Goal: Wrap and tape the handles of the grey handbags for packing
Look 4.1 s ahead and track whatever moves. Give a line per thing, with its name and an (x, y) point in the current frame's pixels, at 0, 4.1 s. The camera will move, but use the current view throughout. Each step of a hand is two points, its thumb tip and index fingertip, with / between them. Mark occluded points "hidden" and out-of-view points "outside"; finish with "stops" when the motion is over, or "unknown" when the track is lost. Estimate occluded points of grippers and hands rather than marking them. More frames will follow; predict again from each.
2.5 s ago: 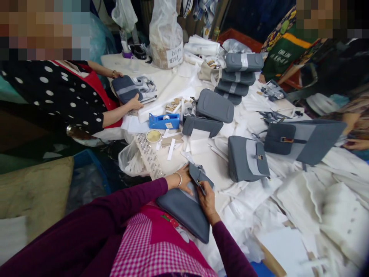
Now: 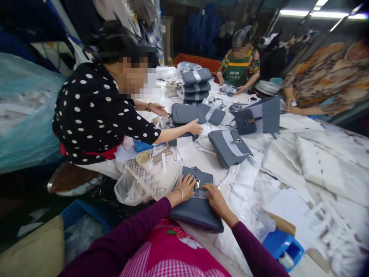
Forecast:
left hand: (194, 193)/(196, 181) (197, 162)/(198, 161)
right hand: (209, 195)/(204, 190) (179, 155)/(174, 154)

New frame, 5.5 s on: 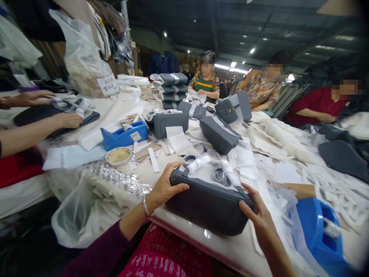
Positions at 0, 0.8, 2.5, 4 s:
grey handbag with wrapped straps: (208, 196) (189, 194) (216, 193) (199, 195)
left hand: (188, 185)/(183, 164) (178, 185)/(179, 178) unknown

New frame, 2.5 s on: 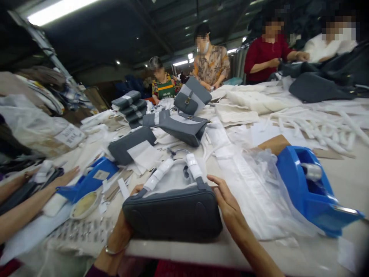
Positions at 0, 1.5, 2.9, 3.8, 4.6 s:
grey handbag with wrapped straps: (172, 204) (168, 210) (179, 208) (176, 208) (185, 209)
right hand: (216, 188)/(208, 179) (182, 192)/(179, 182) (165, 196)/(168, 178) (159, 195)/(171, 171) (162, 190)/(170, 180)

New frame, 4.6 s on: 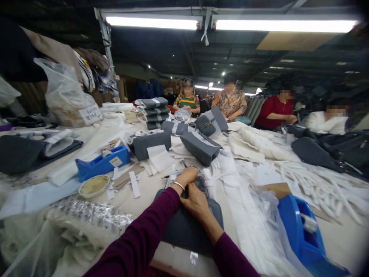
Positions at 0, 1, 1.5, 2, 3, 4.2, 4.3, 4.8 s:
grey handbag with wrapped straps: (190, 221) (196, 209) (194, 203) (182, 188) (187, 213) (190, 219) stops
left hand: (200, 176)/(198, 174) (196, 176)/(196, 176) (198, 175)/(199, 176) (200, 177)/(201, 177) (204, 216)/(200, 210) (199, 213)/(200, 205) stops

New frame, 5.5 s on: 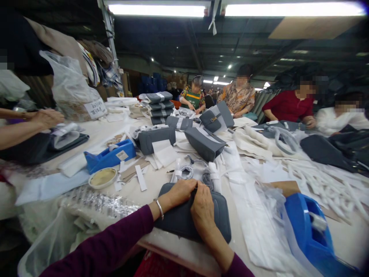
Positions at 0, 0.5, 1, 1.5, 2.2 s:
left hand: (193, 190)/(197, 189) (205, 169)/(203, 168) (201, 166)/(202, 169) stops
right hand: (199, 196)/(195, 183) (197, 198)/(190, 191) (248, 214)/(242, 220) (239, 205)/(239, 194) (245, 192)/(247, 183)

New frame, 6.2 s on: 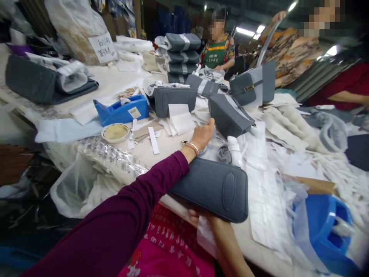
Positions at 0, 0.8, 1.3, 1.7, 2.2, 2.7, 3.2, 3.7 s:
grey handbag with wrapped straps: (210, 185) (210, 185) (210, 185) (210, 185) (210, 185) (210, 185) (210, 185) (203, 183)
long translucent white wrapping strip: (206, 233) (216, 144) (215, 143) (214, 141) (214, 141) (207, 153) (203, 169) (204, 170)
left hand: (210, 128)/(212, 124) (213, 134)/(218, 134) (208, 144)/(215, 137) (210, 147)/(217, 140) (208, 147)/(215, 140) (209, 146)/(215, 146) (210, 145)/(213, 150) (207, 153)/(216, 158)

